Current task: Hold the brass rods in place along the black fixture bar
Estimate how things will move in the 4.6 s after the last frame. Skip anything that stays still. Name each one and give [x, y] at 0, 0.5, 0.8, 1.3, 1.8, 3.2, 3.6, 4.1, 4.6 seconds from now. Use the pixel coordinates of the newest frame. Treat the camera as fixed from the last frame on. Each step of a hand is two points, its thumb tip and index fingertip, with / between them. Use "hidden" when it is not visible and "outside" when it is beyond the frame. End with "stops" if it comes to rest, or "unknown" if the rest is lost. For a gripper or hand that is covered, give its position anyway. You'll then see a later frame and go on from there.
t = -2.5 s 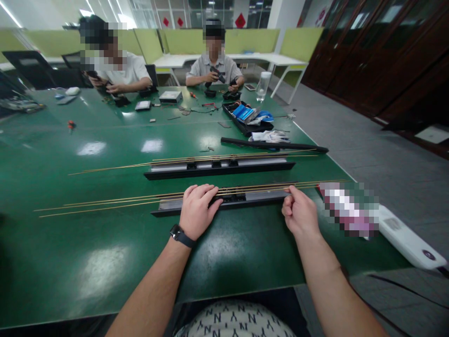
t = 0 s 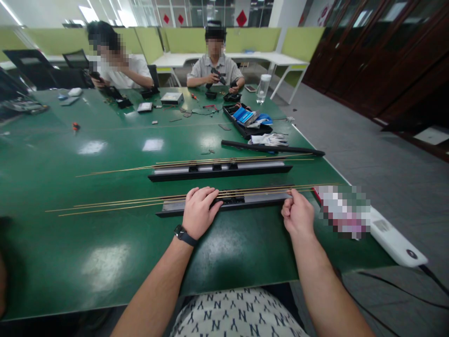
long thin brass rod: [201, 199] [195, 200] [188, 201] [188, 200] [191, 200] [184, 201] [184, 201] [194, 200] [195, 200]
right hand: [291, 188]/[289, 192] [280, 189]/[278, 193] [271, 191]/[268, 194] [271, 191]/[268, 194] [280, 189]/[278, 193] [268, 191]/[266, 196] [271, 191]/[269, 194] [284, 189]/[283, 192] [285, 189]/[284, 193]

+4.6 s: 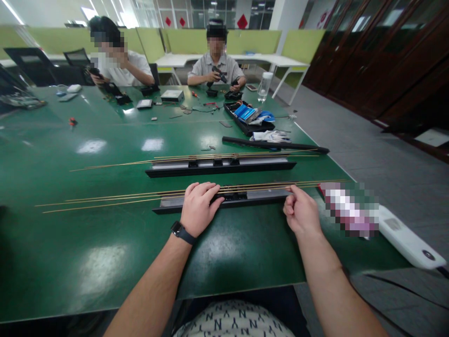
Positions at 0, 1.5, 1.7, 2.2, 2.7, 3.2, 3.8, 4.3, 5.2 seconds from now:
long thin brass rod: [194, 196] [195, 195] [199, 195] [197, 195] [182, 196] [181, 197] [196, 195] [203, 194] [191, 195]
right hand: [290, 184]/[289, 189] [288, 185]/[286, 189] [295, 184]/[292, 188] [293, 183]/[290, 188] [274, 186]/[272, 192] [274, 187]/[272, 192] [293, 183]/[291, 188] [301, 183]/[298, 187] [277, 186]/[273, 191]

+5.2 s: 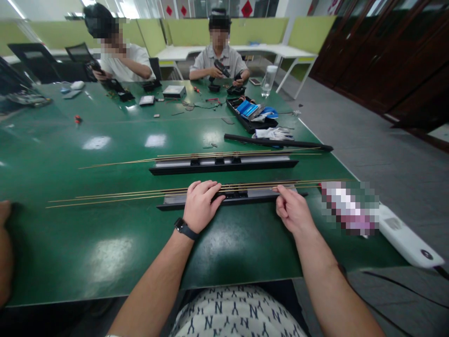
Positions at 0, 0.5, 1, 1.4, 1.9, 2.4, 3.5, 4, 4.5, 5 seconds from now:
long thin brass rod: [194, 193] [187, 195] [183, 196] [183, 195] [195, 194] [199, 193] [206, 192] [210, 191] [209, 191] [203, 192]
right hand: [278, 185]/[274, 189] [271, 186]/[266, 190] [269, 186]/[263, 191] [271, 186]/[265, 191] [288, 184]/[285, 189] [282, 185]/[279, 188] [293, 183]/[290, 187] [293, 183]/[291, 187] [286, 184]/[283, 188] [278, 185]/[274, 190]

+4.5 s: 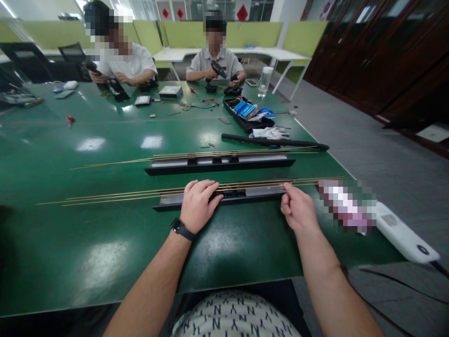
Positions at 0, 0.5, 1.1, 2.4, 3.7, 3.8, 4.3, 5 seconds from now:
long thin brass rod: [207, 191] [200, 192] [198, 193] [192, 193] [199, 192] [196, 192] [187, 194] [190, 193]
right hand: [284, 182]/[281, 186] [276, 183]/[273, 189] [277, 182]/[273, 188] [274, 183]/[270, 188] [285, 181]/[281, 187] [280, 182]/[276, 187] [270, 185]/[264, 190] [274, 183]/[270, 189]

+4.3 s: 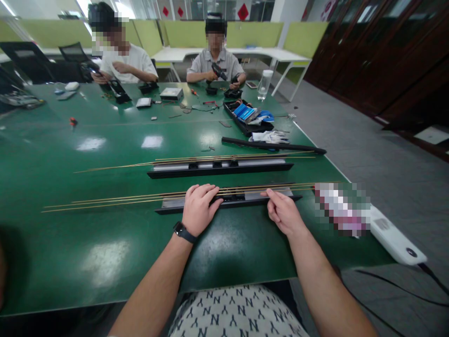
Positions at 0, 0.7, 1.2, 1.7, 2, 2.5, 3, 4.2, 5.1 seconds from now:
long thin brass rod: [189, 198] [191, 197] [197, 196] [197, 195] [196, 196] [192, 197] [200, 196] [197, 196] [189, 198]
right hand: [267, 190]/[262, 194] [272, 188]/[267, 193] [283, 186]/[280, 191] [287, 185]/[285, 191] [287, 185]/[285, 192] [286, 189]/[283, 188] [284, 186]/[280, 191] [278, 187]/[276, 192] [261, 189]/[259, 194]

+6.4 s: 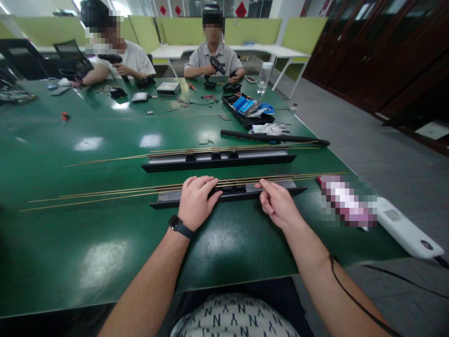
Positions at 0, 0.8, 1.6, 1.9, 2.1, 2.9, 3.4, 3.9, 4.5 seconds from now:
long thin brass rod: [177, 192] [199, 189] [208, 188] [198, 189] [193, 189] [201, 188] [209, 187] [197, 189] [192, 189]
right hand: [260, 179]/[258, 186] [294, 176]/[291, 181] [295, 174]/[293, 181] [277, 176]/[275, 183] [268, 178]/[266, 185] [284, 175]/[283, 182] [294, 174]/[293, 182] [274, 178]/[271, 184] [266, 179]/[263, 185]

